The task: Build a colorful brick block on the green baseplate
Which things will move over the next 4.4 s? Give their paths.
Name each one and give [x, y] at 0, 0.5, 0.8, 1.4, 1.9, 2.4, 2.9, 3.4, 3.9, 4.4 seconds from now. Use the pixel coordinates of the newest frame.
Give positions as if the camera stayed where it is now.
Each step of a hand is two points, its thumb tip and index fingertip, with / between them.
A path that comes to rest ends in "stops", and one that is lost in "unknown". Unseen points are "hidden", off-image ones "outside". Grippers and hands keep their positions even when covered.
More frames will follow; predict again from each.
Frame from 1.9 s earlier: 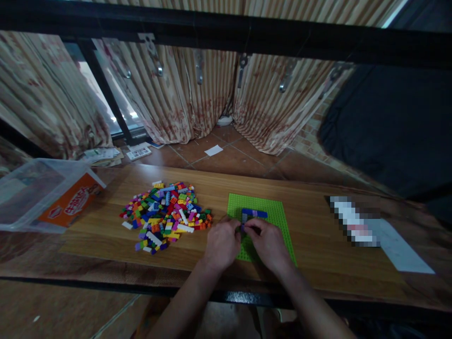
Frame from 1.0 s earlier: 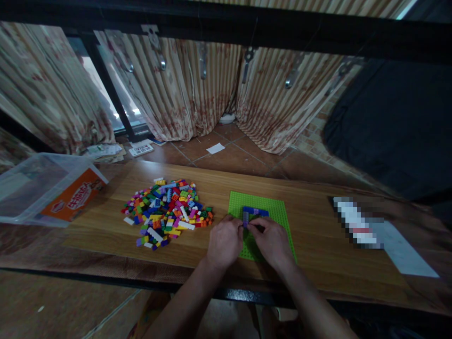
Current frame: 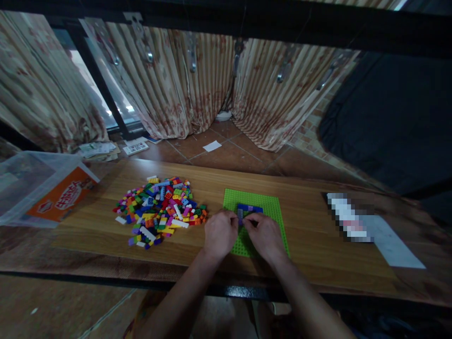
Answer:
long white brick: [180, 223] [180, 223] [180, 223] [180, 223] [180, 223] [180, 223] [180, 223] [180, 223] [182, 223] [190, 223]
left hand: [234, 218]/[237, 222] [233, 217]/[236, 221] [233, 219]/[236, 223] [222, 210]/[226, 212] [223, 218]/[227, 216] [201, 198]/[205, 196] [146, 190]/[148, 186] [125, 194]/[126, 190] [128, 198]/[132, 196] [149, 227]/[147, 219]
right hand: [246, 219]/[242, 223] [245, 219]/[240, 222] [245, 219]/[240, 223] [276, 206]/[273, 209] [274, 208]/[272, 207] [278, 201]/[274, 202] [237, 208]/[233, 207] [188, 231]/[183, 229] [188, 228]/[185, 226] [191, 229]/[192, 225]

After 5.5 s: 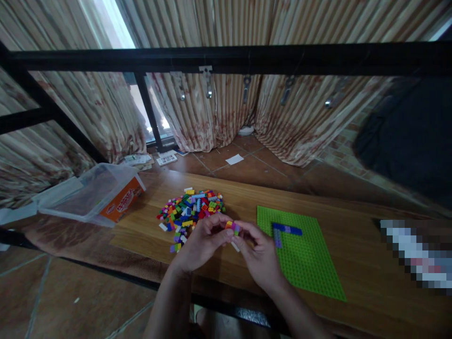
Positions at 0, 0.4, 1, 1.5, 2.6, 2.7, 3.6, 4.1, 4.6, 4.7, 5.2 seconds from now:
small magenta and orange brick stack: [230, 228] [226, 227] [229, 225] [238, 226] [243, 225] [243, 226] [242, 226] [243, 226] [228, 222] [228, 220] hidden
left hand: [238, 231]/[238, 228] [232, 230]/[232, 226] [232, 225]/[232, 221] [245, 228]/[245, 226] [245, 218]/[245, 228] [247, 220]/[246, 228] [244, 219]/[244, 225] [247, 219]/[247, 229] [230, 215]/[230, 217] [228, 215]/[227, 217] [230, 220]/[232, 217]
right hand: [233, 236]/[231, 226] [238, 236]/[235, 226] [243, 237]/[239, 219] [240, 226]/[238, 221] [246, 230]/[242, 218] [244, 231]/[241, 219] [245, 226]/[244, 221] [245, 227]/[243, 224] [248, 225]/[247, 221] [249, 227]/[245, 224] [241, 235]/[240, 224]

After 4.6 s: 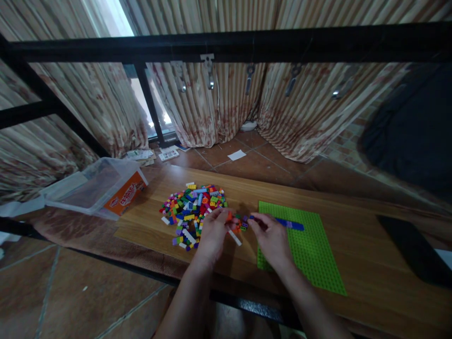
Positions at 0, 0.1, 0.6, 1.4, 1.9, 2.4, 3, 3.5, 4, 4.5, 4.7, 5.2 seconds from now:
small lime green brick: hidden hidden hidden hidden hidden hidden hidden [228, 209] [257, 222] [246, 228] [246, 229] [242, 230]
left hand: [232, 209]/[232, 211] [230, 210]/[229, 211] [232, 215]/[233, 212] [236, 218]/[244, 216] [226, 215]/[237, 210] [176, 206]/[176, 198] [180, 205]/[181, 197] [227, 210]/[227, 199] [258, 229]/[260, 213] [190, 198]/[188, 192] [172, 201]/[170, 197] [184, 208]/[183, 199]
right hand: [250, 219]/[248, 215] [250, 222]/[247, 218] [242, 229]/[242, 219] [251, 217]/[249, 207] [239, 223]/[236, 210] [245, 221]/[241, 214] [243, 223]/[237, 221] [251, 223]/[245, 216] [258, 228]/[254, 218] [246, 233]/[245, 228] [246, 232]/[245, 226] [245, 228]/[244, 224]

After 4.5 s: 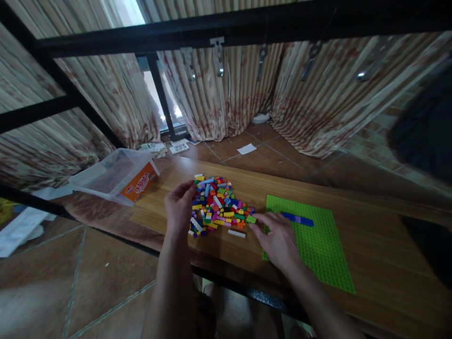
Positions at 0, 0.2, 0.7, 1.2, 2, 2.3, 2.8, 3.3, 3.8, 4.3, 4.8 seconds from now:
dark green brick: hidden hidden hidden hidden hidden [194, 183] [244, 207] [306, 229] [294, 239] [291, 237] [291, 237]
left hand: [198, 187]/[196, 182] [180, 190]/[179, 186] [192, 197]/[191, 189] [203, 199]/[206, 191] [188, 189]/[201, 185] [190, 186]/[199, 183] [241, 211]/[247, 206] [278, 228]/[278, 228] [278, 232]/[283, 225] stops
right hand: [252, 224]/[251, 219] [251, 223]/[251, 217] [251, 220]/[250, 215] [253, 219]/[251, 217] [255, 220]/[251, 217] [255, 218]/[251, 217] [254, 226]/[253, 207] [307, 233]/[302, 230] [296, 243]/[291, 239] stops

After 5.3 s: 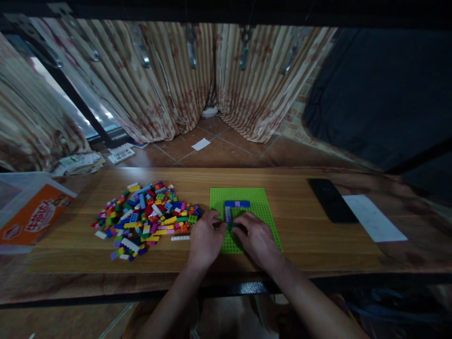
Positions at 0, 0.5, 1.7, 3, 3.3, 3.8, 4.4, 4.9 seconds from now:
small lime green brick: hidden hidden [244, 217] hidden hidden [191, 223] [198, 224] [194, 225]
left hand: [223, 224]/[222, 216] [222, 223]/[221, 215] [221, 221]/[225, 216] [231, 219]/[227, 220] [157, 191]/[163, 202] [94, 209]/[102, 210] [124, 203]/[124, 210] [130, 200]/[128, 207]
right hand: [235, 228]/[232, 226] [235, 229]/[232, 227] [246, 216]/[243, 214] [246, 203]/[243, 204] [224, 213]/[221, 214] [195, 226]/[193, 219] [200, 227]/[195, 223] [198, 231]/[192, 225]

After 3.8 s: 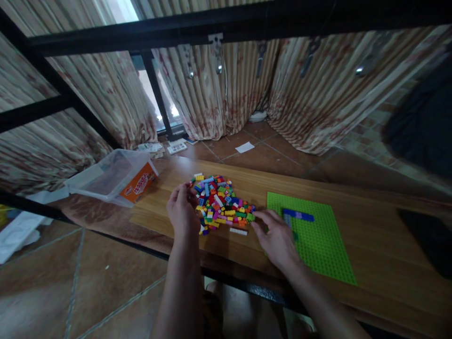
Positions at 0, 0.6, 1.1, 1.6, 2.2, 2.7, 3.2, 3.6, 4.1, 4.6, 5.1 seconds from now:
small lime green brick: [251, 218] [259, 221] [252, 221] [252, 219] [255, 220] [255, 223] stops
left hand: [189, 184]/[191, 187] [210, 185]/[207, 190] [214, 184]/[209, 189] [211, 186]/[207, 189] [204, 185]/[202, 193] [205, 187]/[203, 190] [185, 190]/[184, 191] [176, 204]/[179, 200] [199, 192]/[198, 182] [199, 195]/[199, 185] [199, 198]/[203, 192]

